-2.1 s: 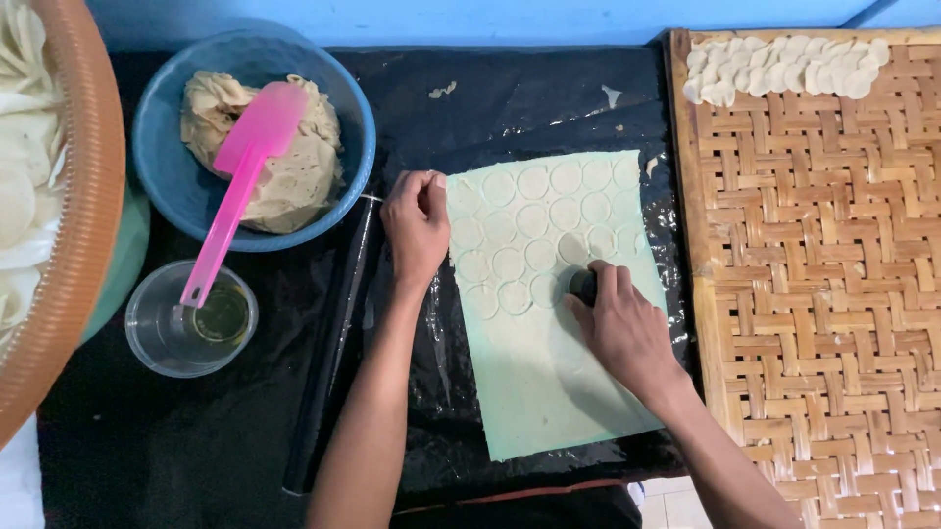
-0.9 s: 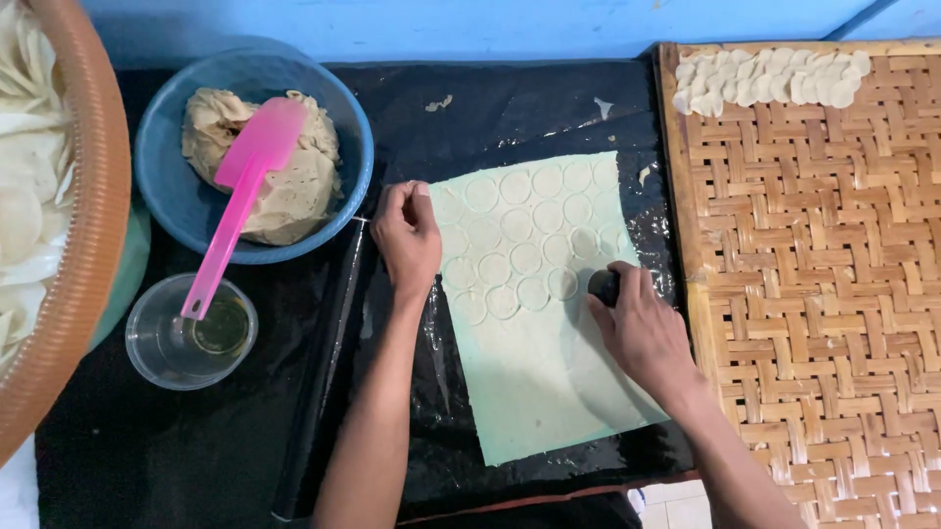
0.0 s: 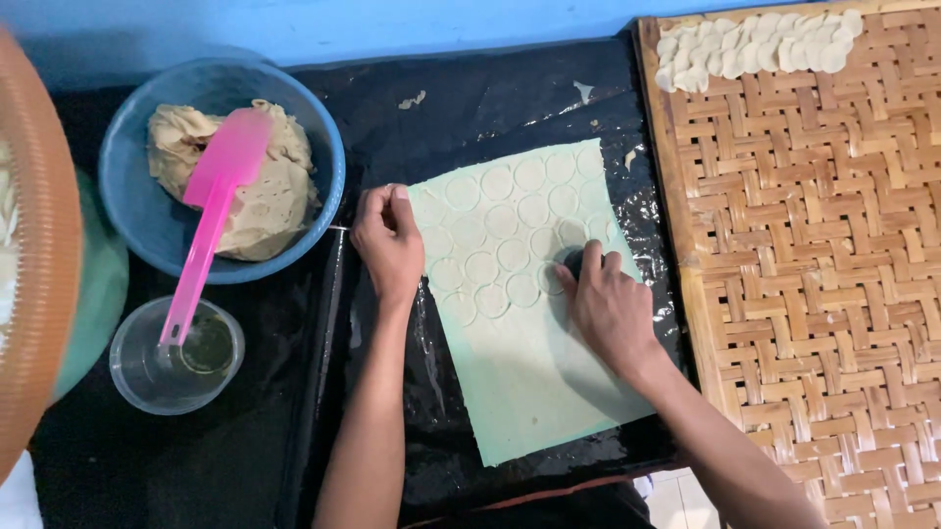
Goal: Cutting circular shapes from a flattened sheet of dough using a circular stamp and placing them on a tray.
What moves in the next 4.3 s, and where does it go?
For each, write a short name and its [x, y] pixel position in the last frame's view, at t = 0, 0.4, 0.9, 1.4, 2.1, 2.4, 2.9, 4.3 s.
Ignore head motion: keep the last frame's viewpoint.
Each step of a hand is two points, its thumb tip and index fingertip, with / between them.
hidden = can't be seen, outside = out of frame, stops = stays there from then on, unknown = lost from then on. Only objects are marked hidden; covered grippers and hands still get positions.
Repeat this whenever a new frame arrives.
black circular stamp: [575, 263] [625, 266] [609, 267] [624, 327] [569, 389] [476, 309] [461, 293] [491, 284]
green board with flattened dough sheet: [529, 301] [536, 305] [536, 306] [533, 307] [532, 262] [529, 258] [522, 246] [526, 250]
left hand: [401, 189]/[405, 194] [403, 190]/[407, 195] [405, 192]/[407, 198] [405, 190]/[407, 196] [387, 190]/[386, 158] stops
right hand: [560, 269]/[598, 258] [611, 273]/[646, 251] [599, 269]/[633, 260] [614, 339]/[630, 321] [558, 406]/[567, 375] [464, 327]/[483, 281] [451, 308]/[478, 278] [476, 299]/[507, 275]

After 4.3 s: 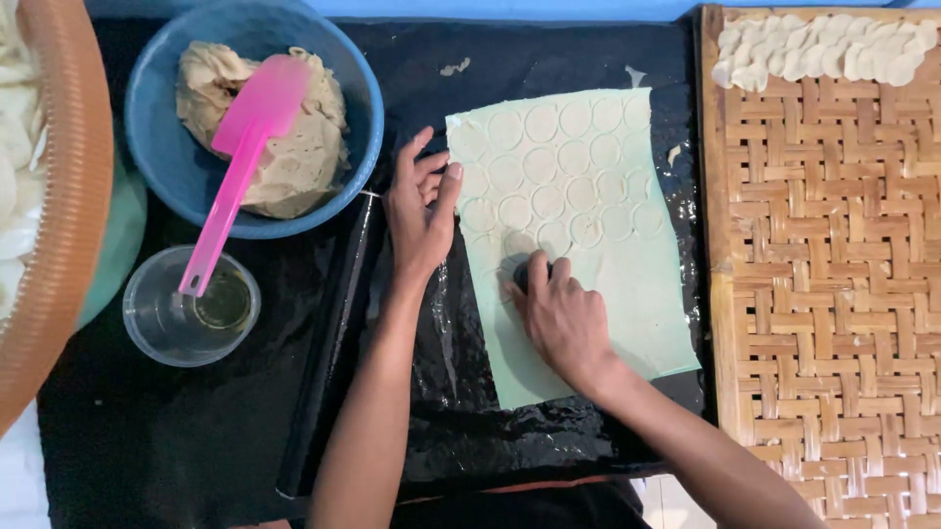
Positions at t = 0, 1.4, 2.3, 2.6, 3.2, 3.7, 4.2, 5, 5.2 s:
black circular stamp: [525, 275] [579, 276] [598, 267] [597, 266] [640, 268] [631, 272] [681, 268] [667, 258] [670, 338]
left hand: [455, 167]/[431, 131] [446, 185]/[432, 139] stops
right hand: [508, 289]/[542, 267] [562, 282]/[595, 269] [576, 267]/[617, 268] [576, 273]/[614, 268] [624, 276]/[659, 252] [612, 276]/[649, 261] [663, 272]/[704, 254] [656, 257]/[694, 264] [652, 339]/[663, 341]

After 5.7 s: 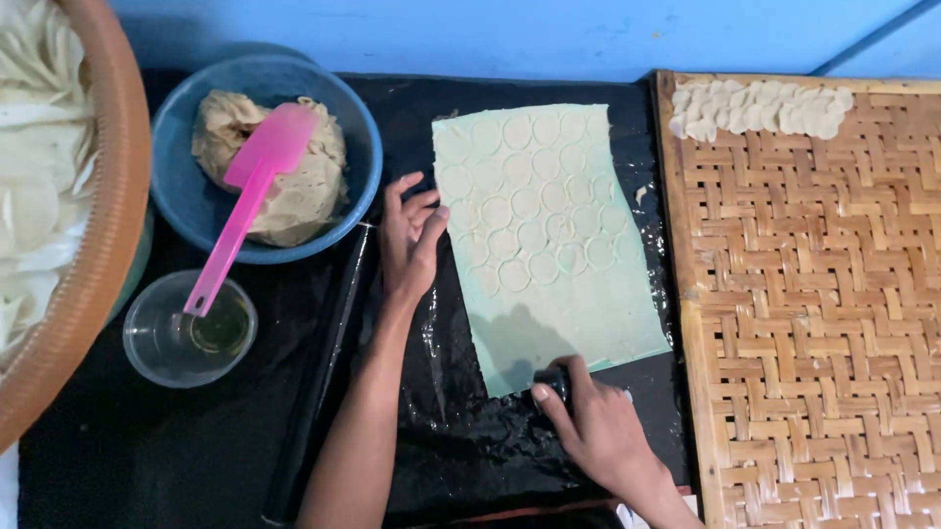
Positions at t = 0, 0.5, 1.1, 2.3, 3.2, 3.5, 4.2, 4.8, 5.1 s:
black circular stamp: [551, 386] [489, 308] [487, 306] [521, 299] [556, 294] [555, 294] [593, 297] [587, 292] [628, 285]
right hand: [538, 389]/[558, 364] [477, 326]/[501, 291] [473, 317]/[507, 288] [508, 308]/[543, 287] [542, 299]/[579, 295] [543, 303]/[577, 288] [580, 310]/[609, 282] [572, 295]/[609, 281] [612, 294]/[637, 279]

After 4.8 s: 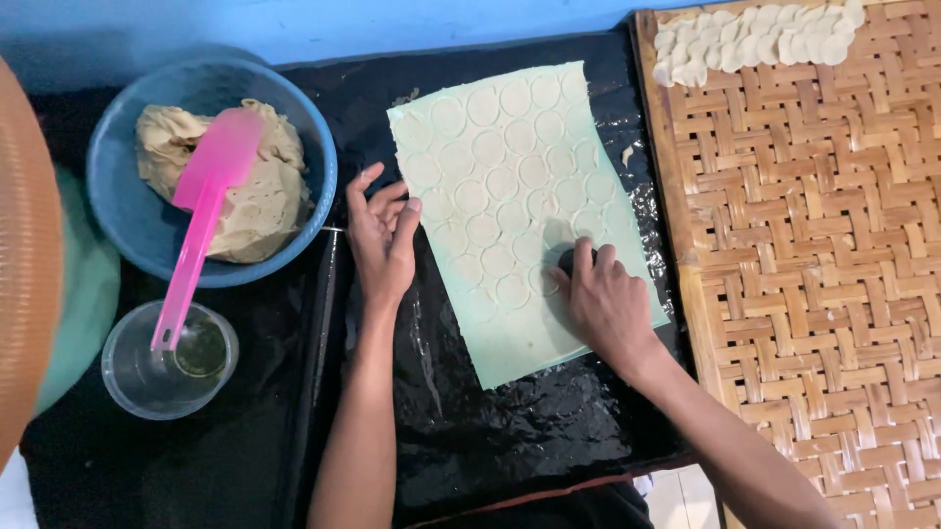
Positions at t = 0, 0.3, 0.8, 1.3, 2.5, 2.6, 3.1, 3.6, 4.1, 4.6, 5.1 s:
black circular stamp: [569, 263] [610, 252] [605, 255] [607, 254] [476, 312] [474, 310] [472, 307] [503, 286] [508, 301] [506, 297] [542, 279]
green board with flattened dough sheet: [525, 219] [525, 224] [522, 223] [523, 226] [508, 198] stops
right hand: [554, 269]/[591, 249] [593, 263]/[620, 243] [587, 266]/[620, 242] [592, 253]/[631, 253] [466, 332]/[486, 293] [463, 327]/[491, 292] [462, 321]/[491, 288] [489, 299]/[520, 272] [502, 320]/[520, 287] [498, 311]/[526, 287] [527, 288]/[554, 263]

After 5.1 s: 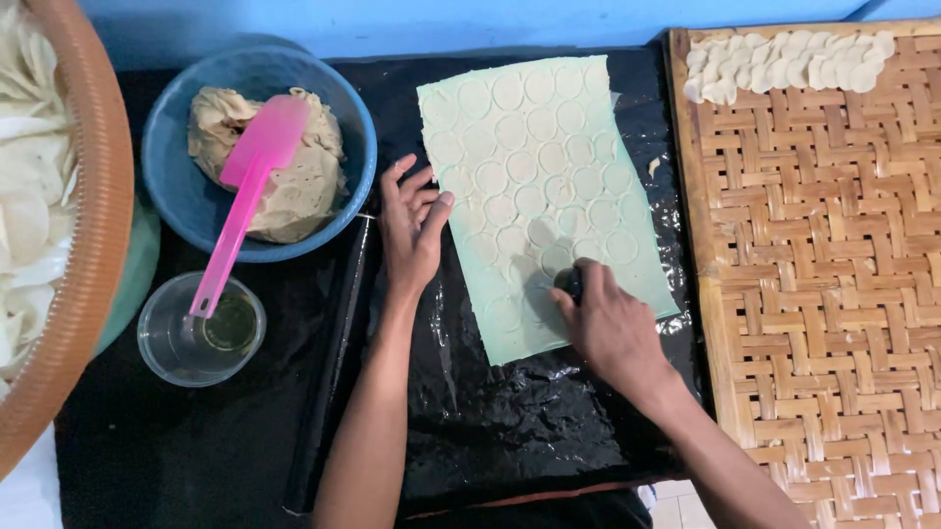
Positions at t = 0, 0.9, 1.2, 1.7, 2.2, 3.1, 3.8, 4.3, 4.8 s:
black circular stamp: [569, 285] [567, 292] [608, 281] [601, 291] [598, 290] [634, 285] [699, 304] [697, 312] [628, 319]
right hand: [554, 292]/[581, 271] [553, 300]/[590, 278] [591, 288]/[624, 268] [587, 296]/[624, 287] [586, 297]/[623, 276] [619, 288]/[654, 279] [680, 300]/[713, 294] [677, 317]/[717, 295] [616, 328]/[647, 303]

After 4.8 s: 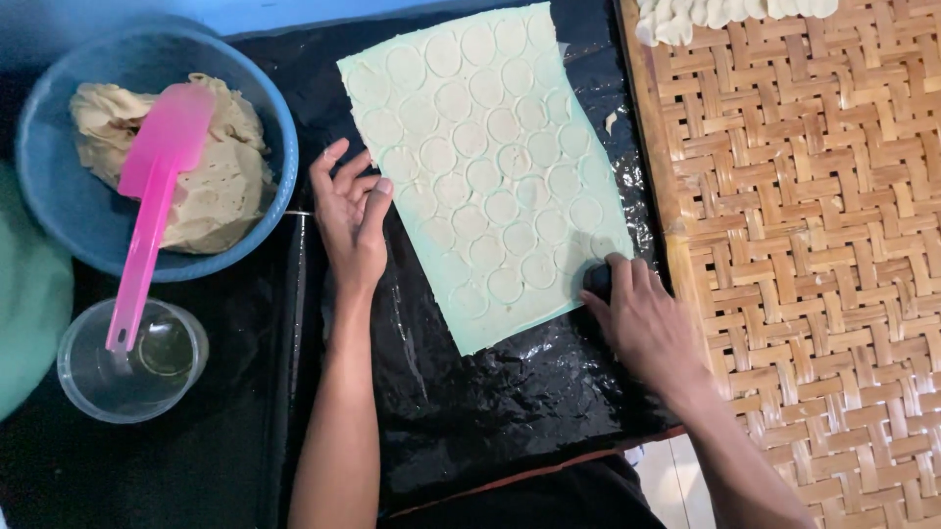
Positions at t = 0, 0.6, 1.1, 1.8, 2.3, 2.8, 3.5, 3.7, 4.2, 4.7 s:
black circular stamp: [598, 279] [593, 276] [576, 74] [611, 107] [611, 107] [611, 107] hidden hidden hidden hidden
green board with flattened dough sheet: [491, 175] [491, 175] [485, 182] [509, 189] [524, 198] [530, 216] [563, 232] [587, 232] [645, 247] [655, 240]
pink spatula: [159, 190] [159, 190] [159, 190] [203, 188] [315, 206] [572, 285] [709, 307] [778, 313] [770, 324] [768, 320]
left hand: [385, 184]/[345, 142] [382, 185]/[341, 143] [370, 177]/[329, 141] [400, 182]/[361, 144] [387, 196]/[406, 187] [431, 231]/[426, 185] [454, 240]/[464, 211] [477, 234]/[487, 205] [562, 193]/[572, 174] [576, 181]/[594, 168]
right hand: [585, 293]/[614, 262] [579, 285]/[620, 277] [561, 90]/[597, 38] [120, 277]/[152, 254] [316, 288]/[322, 265] [590, 372]/[608, 316] [739, 390]/[726, 370] [766, 359]/[756, 355] [776, 366]/[737, 354] [783, 362]/[752, 343]

